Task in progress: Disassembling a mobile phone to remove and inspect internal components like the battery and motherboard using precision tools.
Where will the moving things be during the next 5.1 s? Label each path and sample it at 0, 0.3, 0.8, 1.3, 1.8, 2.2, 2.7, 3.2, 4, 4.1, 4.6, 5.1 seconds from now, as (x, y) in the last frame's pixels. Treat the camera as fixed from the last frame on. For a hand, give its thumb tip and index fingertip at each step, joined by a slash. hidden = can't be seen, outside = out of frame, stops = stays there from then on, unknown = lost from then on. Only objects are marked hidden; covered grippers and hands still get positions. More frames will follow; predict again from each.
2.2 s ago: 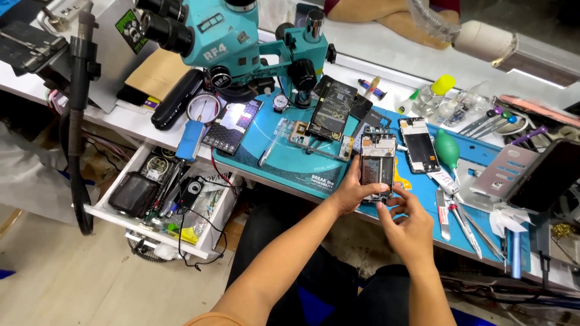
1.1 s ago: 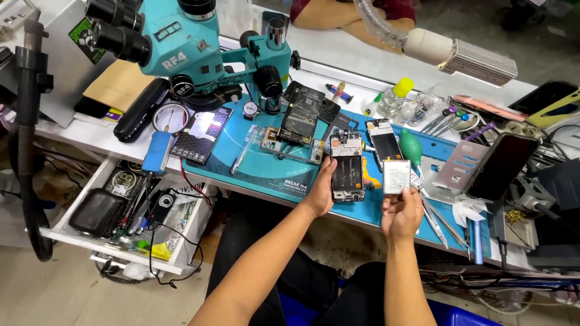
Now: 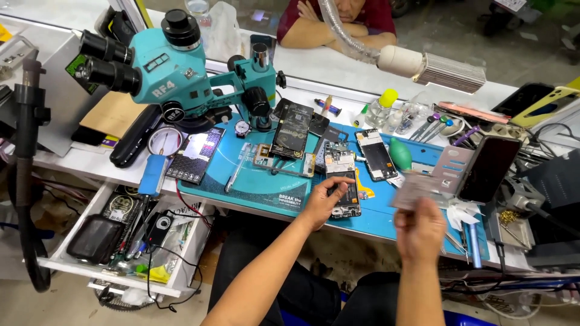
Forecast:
opened phone chassis: (342, 184) (341, 182) (344, 184) (341, 182) (343, 182) (341, 184) (324, 181) (340, 186) (351, 182) (351, 183) (335, 188) (209, 154)
white phone battery: (415, 191) (542, 216) (381, 210) (379, 209) (384, 208) stops
left hand: (348, 185)/(353, 182) (334, 175)/(339, 160) (341, 176)/(322, 153) (339, 178)/(338, 169) (339, 180)/(332, 168) (343, 182)/(341, 171) (310, 167)/(347, 165) (341, 179)/(345, 169) (333, 176)/(335, 168) (333, 175)/(334, 168) (346, 200)/(320, 171) (222, 168)/(195, 142)
right hand: (425, 201)/(411, 204) (518, 221)/(510, 216) (388, 210)/(390, 214) (391, 213)/(399, 210) (445, 213)/(450, 203) (367, 212)/(368, 204) (364, 220)/(365, 212) (367, 219)/(366, 215) stops

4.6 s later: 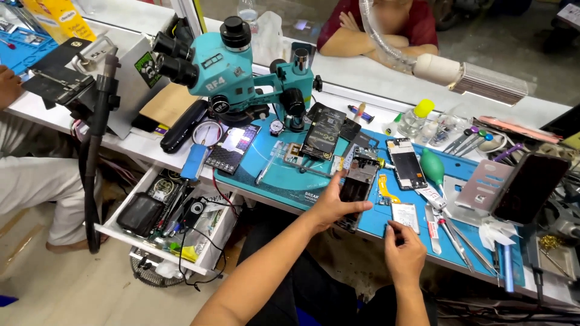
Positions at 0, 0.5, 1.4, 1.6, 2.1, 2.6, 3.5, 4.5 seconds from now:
opened phone chassis: (356, 188) (241, 147) (237, 145) stops
black phone screen assembly: (406, 164) (406, 164) (405, 162) (404, 161) (413, 163) (368, 188) (367, 187) (380, 194)
left hand: (366, 201)/(344, 173) (252, 161)/(231, 136) (350, 195)/(347, 178) (367, 193)/(365, 178) (361, 185)/(362, 172) (366, 188)/(364, 163) (362, 207)/(366, 171) (388, 212)/(380, 168)
right hand: (390, 230)/(388, 223) (389, 229)/(386, 223) (403, 188)/(416, 181) (397, 182)/(418, 175) (418, 184)/(418, 184) (367, 219)/(382, 207) (359, 191)/(363, 182) (385, 197)/(386, 194)

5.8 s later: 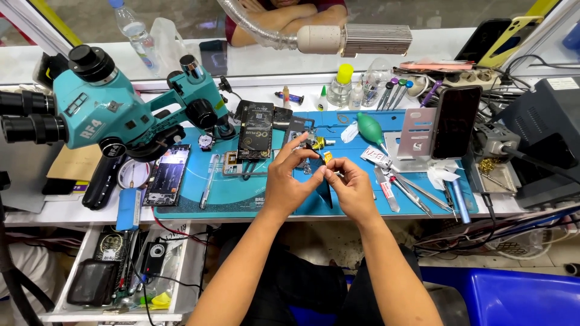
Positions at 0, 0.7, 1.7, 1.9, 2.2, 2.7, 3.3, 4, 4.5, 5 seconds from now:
black phone screen assembly: (324, 179) (323, 180) (319, 183) (320, 181) (318, 180) (322, 179) (305, 177) stops
thin white plastic pry card: (349, 132) (349, 132) (349, 132) (351, 136) (354, 142) (361, 155) (322, 210) (309, 223) (313, 224) (324, 203)
left hand: (324, 168)/(318, 157) (322, 173)/(316, 163) (313, 167)/(307, 159) (313, 163)/(305, 156) (313, 164)/(303, 157) (317, 165)/(307, 157) (300, 173)/(289, 169) (313, 180)/(303, 169) stops
right hand: (325, 169)/(324, 167) (323, 173)/(322, 172) (346, 143)/(344, 140) (351, 136)/(344, 133) (352, 136)/(344, 134) (356, 152)/(354, 152) (319, 209)/(321, 211) (303, 221)/(303, 223) (310, 222)/(311, 227) (324, 206)/(327, 205)

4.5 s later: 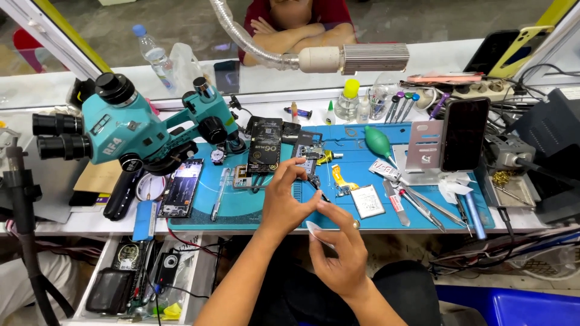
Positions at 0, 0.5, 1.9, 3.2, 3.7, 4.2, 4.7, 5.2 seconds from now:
black phone screen assembly: (314, 183) (315, 187) (322, 198) (317, 205) (326, 194) (332, 191) (322, 198) (313, 190)
thin white plastic pry card: (317, 233) (328, 213) (334, 211) (318, 237) (353, 202) (356, 206) (345, 216) (330, 212)
left hand: (319, 192)/(306, 181) (322, 192)/(306, 182) (333, 210)/(322, 194) (334, 218)/(301, 190) (341, 209)/(311, 167) (342, 212)/(318, 174) (333, 213)/(311, 181) (330, 212)/(304, 181)
right hand: (314, 231)/(315, 235) (329, 215)/(332, 214) (334, 213)/(334, 215) (318, 236)/(319, 239) (346, 197)/(347, 199) (347, 200)/(350, 200) (337, 212)/(338, 206) (326, 206)/(325, 206)

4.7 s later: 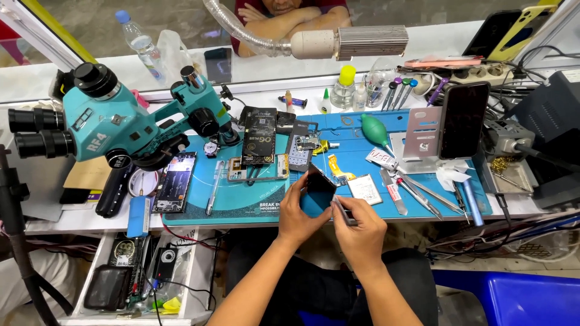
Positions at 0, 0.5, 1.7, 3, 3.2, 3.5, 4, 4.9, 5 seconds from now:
black phone screen assembly: (318, 190) (309, 182) (320, 193) (296, 180) (296, 179) (296, 183) (299, 182) (310, 181) (308, 182)
thin white plastic pry card: (343, 209) (326, 204) (340, 217) (294, 192) (294, 191) (296, 195) (299, 193) (321, 197) (324, 198)
left hand: (330, 205)/(307, 173) (327, 204)/(300, 173) (334, 209)/(309, 175) (307, 197)/(299, 171) (306, 197)/(299, 171) (306, 197)/(299, 171) (311, 200)/(298, 170) (323, 196)/(296, 167) (326, 197)/(294, 166)
right hand: (334, 204)/(335, 199) (323, 199)/(322, 199) (333, 210)/(334, 214) (441, 198)/(390, 150) (420, 188)/(395, 226) (428, 213)/(414, 235) (374, 201)/(391, 147) (310, 214)/(324, 186) (313, 211)/(323, 191)

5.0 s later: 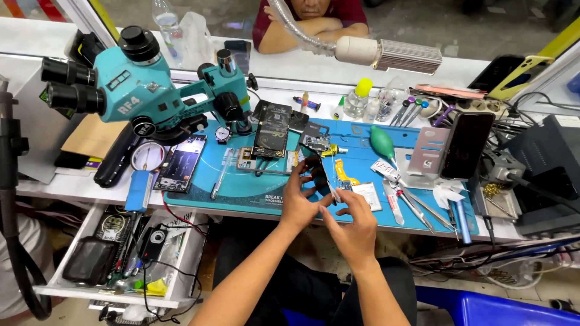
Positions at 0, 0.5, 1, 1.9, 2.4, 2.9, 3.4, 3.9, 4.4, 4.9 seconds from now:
black phone screen assembly: (320, 179) (327, 174) (328, 186) (331, 188) (337, 186) (336, 186) (336, 189) (342, 192) stops
thin white plastic pry card: (335, 196) (343, 197) (349, 209) (347, 213) (356, 209) (355, 209) (355, 212) (364, 212) stops
left hand: (334, 196)/(307, 163) (345, 203)/(315, 161) (342, 201)/(315, 168) (342, 190)/(322, 171) (340, 190)/(327, 167) (338, 189)/(327, 167) (338, 189)/(326, 168) (337, 189)/(332, 170) (335, 189)/(332, 171) (333, 190)/(336, 174)
right hand: (322, 207)/(336, 189) (345, 198)/(344, 199) (344, 208)/(346, 204) (344, 219)/(349, 214) (357, 211)/(358, 207) (356, 212)/(355, 208) (357, 214)/(355, 211) (367, 215)/(366, 212) stops

